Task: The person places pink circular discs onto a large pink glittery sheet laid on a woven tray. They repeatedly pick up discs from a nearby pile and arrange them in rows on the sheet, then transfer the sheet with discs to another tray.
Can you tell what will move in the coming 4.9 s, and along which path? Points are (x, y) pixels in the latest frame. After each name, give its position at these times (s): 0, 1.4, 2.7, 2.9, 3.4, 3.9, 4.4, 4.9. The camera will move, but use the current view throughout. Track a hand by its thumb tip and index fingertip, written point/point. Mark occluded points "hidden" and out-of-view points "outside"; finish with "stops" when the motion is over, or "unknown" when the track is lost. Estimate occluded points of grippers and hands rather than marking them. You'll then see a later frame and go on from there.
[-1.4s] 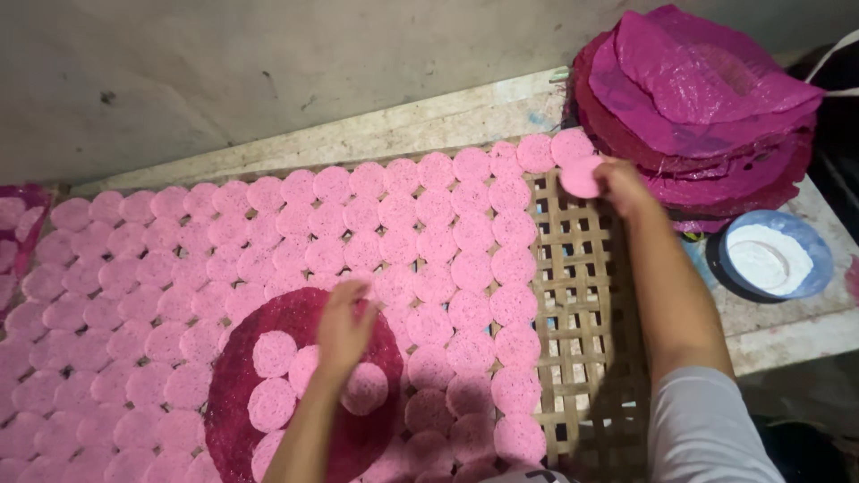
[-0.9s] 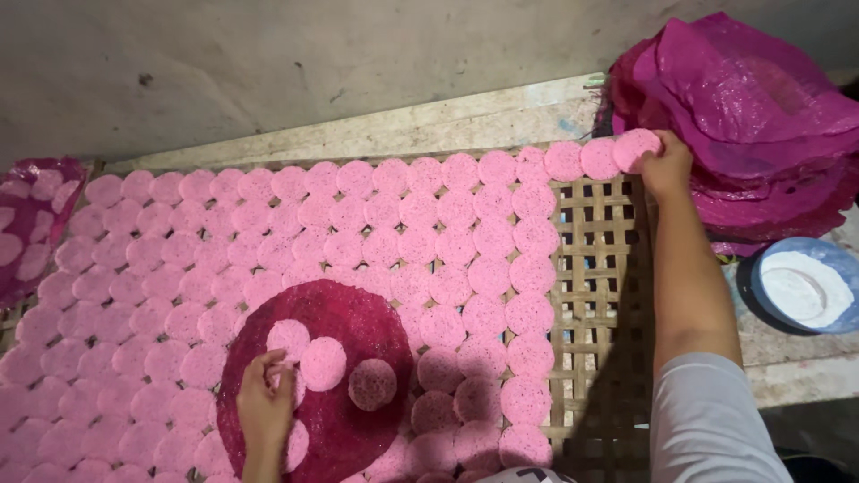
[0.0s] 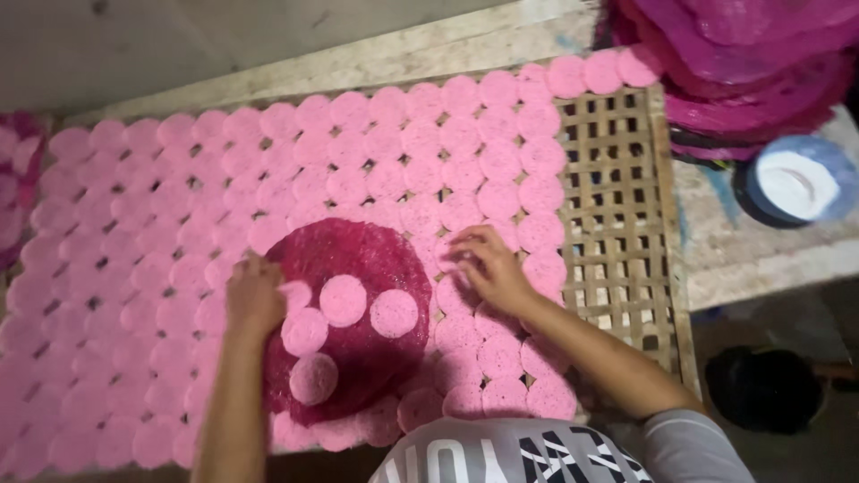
pink disc: (293, 295) (573, 115) stops
pink disc: (344, 301) (360, 258) (610, 109) stops
pink disc: hidden (343, 304) (362, 250) (462, 233) (643, 100) stops
pink disc: (393, 313) (393, 313) (393, 313) (394, 314) (395, 316) (454, 260) (576, 153) (575, 154)
left hand: (277, 288)/(280, 266) (356, 259)/(345, 247) (372, 258)/(364, 249) (467, 244)/(453, 220) (379, 323)/(377, 295) (456, 264)/(449, 251) (418, 288)/(407, 258) (316, 336)/(302, 328)
right hand: (463, 262)/(450, 256) (508, 151)/(510, 143) (543, 142)/(538, 148) (467, 213)/(452, 226) (652, 100)/(655, 84) (527, 200)/(506, 225) (577, 149)/(581, 131) (499, 204)/(500, 189)

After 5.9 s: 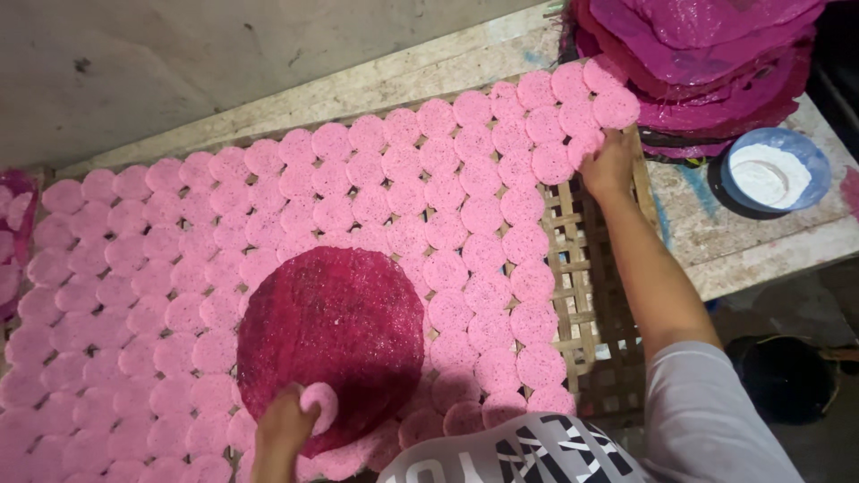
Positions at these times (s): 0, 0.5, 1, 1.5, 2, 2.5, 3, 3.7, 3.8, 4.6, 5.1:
dark red round sheet: (331, 349) (331, 349) (331, 349) (331, 349) (333, 346) outside (704, 9) hidden hidden hidden hidden
pink disc: (318, 407) (504, 245) (622, 138) (624, 142) (624, 142) (624, 142) (624, 142) hidden hidden hidden hidden
left hand: (317, 405)/(303, 394) (505, 296)/(484, 253) (401, 325)/(366, 295) (384, 320)/(378, 318) (366, 334)/(360, 328) (352, 344)/(345, 338) (343, 375)/(336, 368) (275, 457)/(265, 449) (258, 480)/(249, 472) outside outside
right hand: (586, 150)/(610, 122) (520, 227)/(505, 223) (623, 137)/(634, 113) (460, 231)/(453, 224) (385, 259)/(388, 254) (817, 5)/outside (752, 44)/(800, 23) (462, 336)/(470, 311) (398, 386)/(401, 363) (251, 413)/(247, 403) (164, 464)/(164, 453)

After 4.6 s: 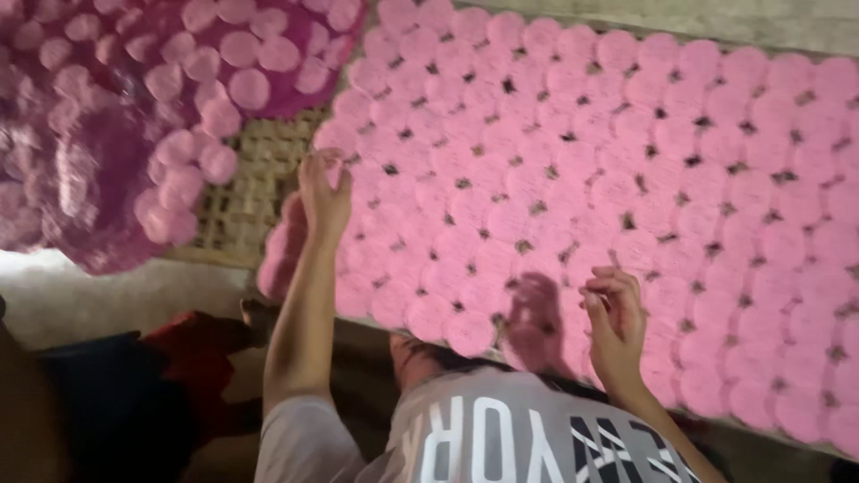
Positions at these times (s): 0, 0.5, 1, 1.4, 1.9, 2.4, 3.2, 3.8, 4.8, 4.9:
pink disc: hidden hidden hidden (178, 144) (134, 155) (99, 157) stops
pink disc: hidden hidden hidden hidden (138, 180) (83, 176) stops
pink disc: hidden hidden hidden hidden hidden (229, 150) (186, 151) (120, 165) stops
pink disc: hidden hidden hidden hidden (171, 159) (138, 175) (115, 177) stops
pink disc: hidden hidden hidden hidden hidden hidden (202, 191) (216, 197) (154, 182) (154, 182)
pink disc: hidden hidden hidden hidden hidden (202, 191) (95, 211) (81, 210) stops
pink disc: hidden hidden hidden hidden (186, 230) (186, 230) (186, 230) (186, 230) (167, 233) (145, 234)
left hand: (349, 164)/(338, 146) (197, 128)/(179, 115) (137, 206)/(115, 192) (171, 148)/(156, 133) (124, 161)/(126, 158) (179, 210)/(179, 189) (94, 211)/(98, 201) (205, 198)/(213, 171) (154, 237)/(155, 220) (135, 237)/(136, 220)
right hand: (590, 297)/(591, 286) (483, 305)/(488, 295) (324, 235)/(322, 227) (209, 144)/(216, 130) (185, 168)/(195, 155) (219, 149)/(234, 137) (182, 155)/(196, 152) (241, 128)/(228, 114) (204, 231)/(210, 220) (205, 230)/(212, 217)

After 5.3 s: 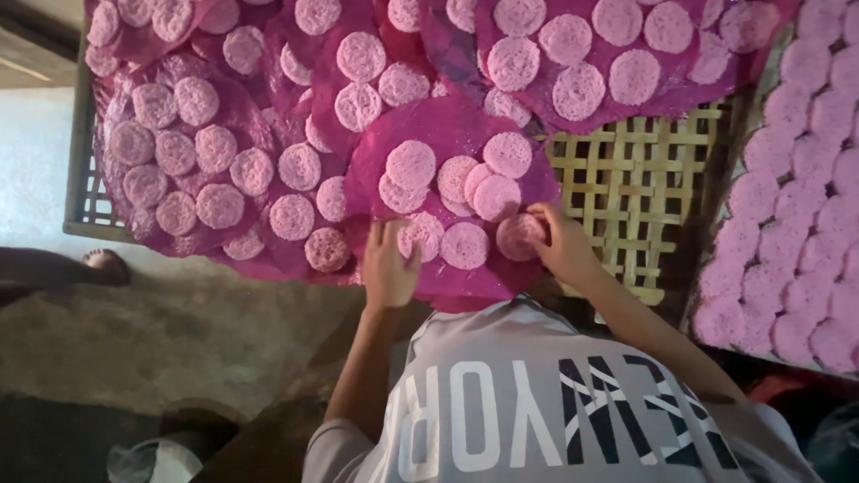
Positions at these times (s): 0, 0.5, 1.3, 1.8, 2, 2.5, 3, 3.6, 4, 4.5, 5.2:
magenta round sheet: (452, 201) (449, 203) (747, 276) outside outside outside outside stops
pink disc: (507, 154) (507, 154) (795, 186) outside outside outside outside outside outside outside outside
pink disc: (411, 164) (411, 164) (760, 201) outside outside outside outside outside outside outside outside
pink disc: (401, 190) (401, 190) (751, 235) outside outside outside outside outside stops
pink disc: (459, 178) (459, 178) (763, 241) outside outside outside outside stops
pink disc: (460, 199) (460, 199) (834, 299) outside outside outside outside stops
pink disc: (497, 199) (497, 199) (760, 262) outside outside outside outside stops
pink disc: (479, 185) (479, 185) outside outside outside outside outside stops
pink disc: (420, 237) (420, 237) (746, 306) outside outside outside outside stops
pink disc: (464, 246) (464, 246) (749, 329) outside outside outside outside stops
pink disc: (521, 236) (521, 236) (756, 336) outside outside outside outside stops
left hand: (416, 242)/(404, 219) (359, 186)/(345, 177) (686, 152)/(674, 147) outside outside outside outside outside outside outside outside
right hand: (529, 238)/(532, 212) (535, 198)/(546, 185) outside outside outside outside outside outside outside outside outside

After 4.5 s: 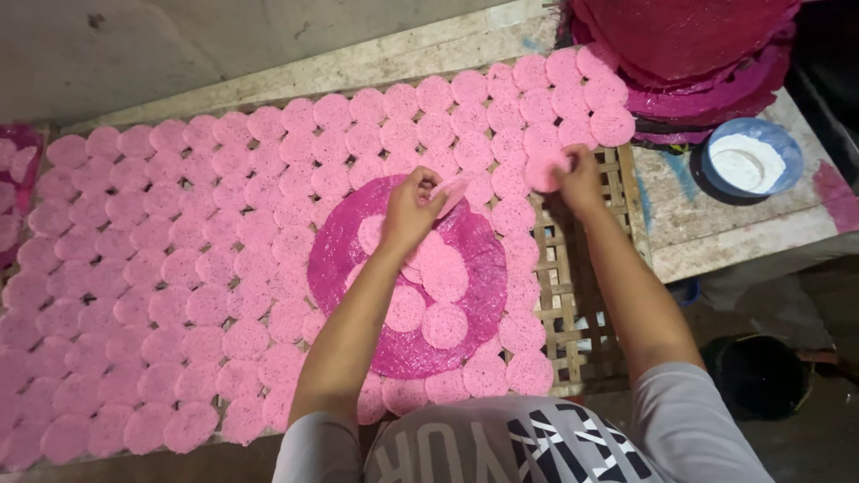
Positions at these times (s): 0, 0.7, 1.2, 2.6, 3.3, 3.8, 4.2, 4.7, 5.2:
pink disc: (451, 192) (465, 191) (608, 157) (576, 168) stops
pink disc: (424, 250) (424, 248) (423, 247) (465, 229) (613, 159) stops
pink disc: (444, 276) (444, 276) (444, 276) (444, 276) (444, 276) (464, 276) (496, 250) (545, 218) (546, 217)
pink disc: (440, 260) (440, 260) (440, 260) (440, 260) (440, 260) (440, 260) (440, 260) (477, 297) (495, 260)
left hand: (446, 195)/(442, 187) (468, 195)/(467, 191) (424, 237)/(415, 213) (461, 218)/(459, 207) (439, 267)/(439, 238) (456, 284)/(459, 270) (463, 265)/(457, 242) (474, 293)/(469, 276) (491, 255)/(492, 241)
right hand: (548, 157)/(558, 140) (525, 180)/(520, 177) (610, 165)/(610, 138) (478, 223)/(472, 207) (618, 151)/(631, 135) (490, 280)/(480, 262) (508, 258)/(503, 243) (547, 214)/(552, 201) (525, 250)/(519, 247)

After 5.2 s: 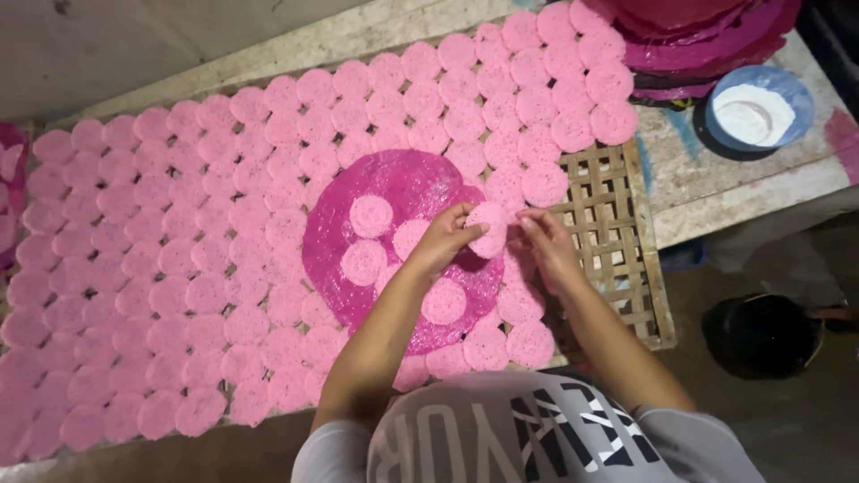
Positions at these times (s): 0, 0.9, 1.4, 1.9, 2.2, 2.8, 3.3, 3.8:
pink disc: (370, 216) (370, 216) (370, 216) (373, 216) (385, 219) (546, 227) stops
pink disc: (412, 240) (421, 247) (551, 201) (619, 157) stops
pink disc: (487, 229) (582, 169) stops
pink disc: (443, 301) (443, 301) (443, 301) (443, 301) (443, 301) (445, 300) (461, 304) (582, 221)
left hand: (487, 226)/(487, 212) (425, 244)/(418, 236) (450, 227)/(439, 201) (375, 224)/(349, 201) (385, 221)/(379, 211) (443, 304)/(445, 269) (464, 314)/(462, 297) (397, 280)/(398, 252)
right hand: (523, 219)/(517, 216) (585, 161)/(595, 144) (560, 200)/(556, 184) (619, 180)/(616, 154) (604, 183)/(604, 167) (549, 227)/(551, 209) (510, 289)/(500, 298) (584, 219)/(588, 203)

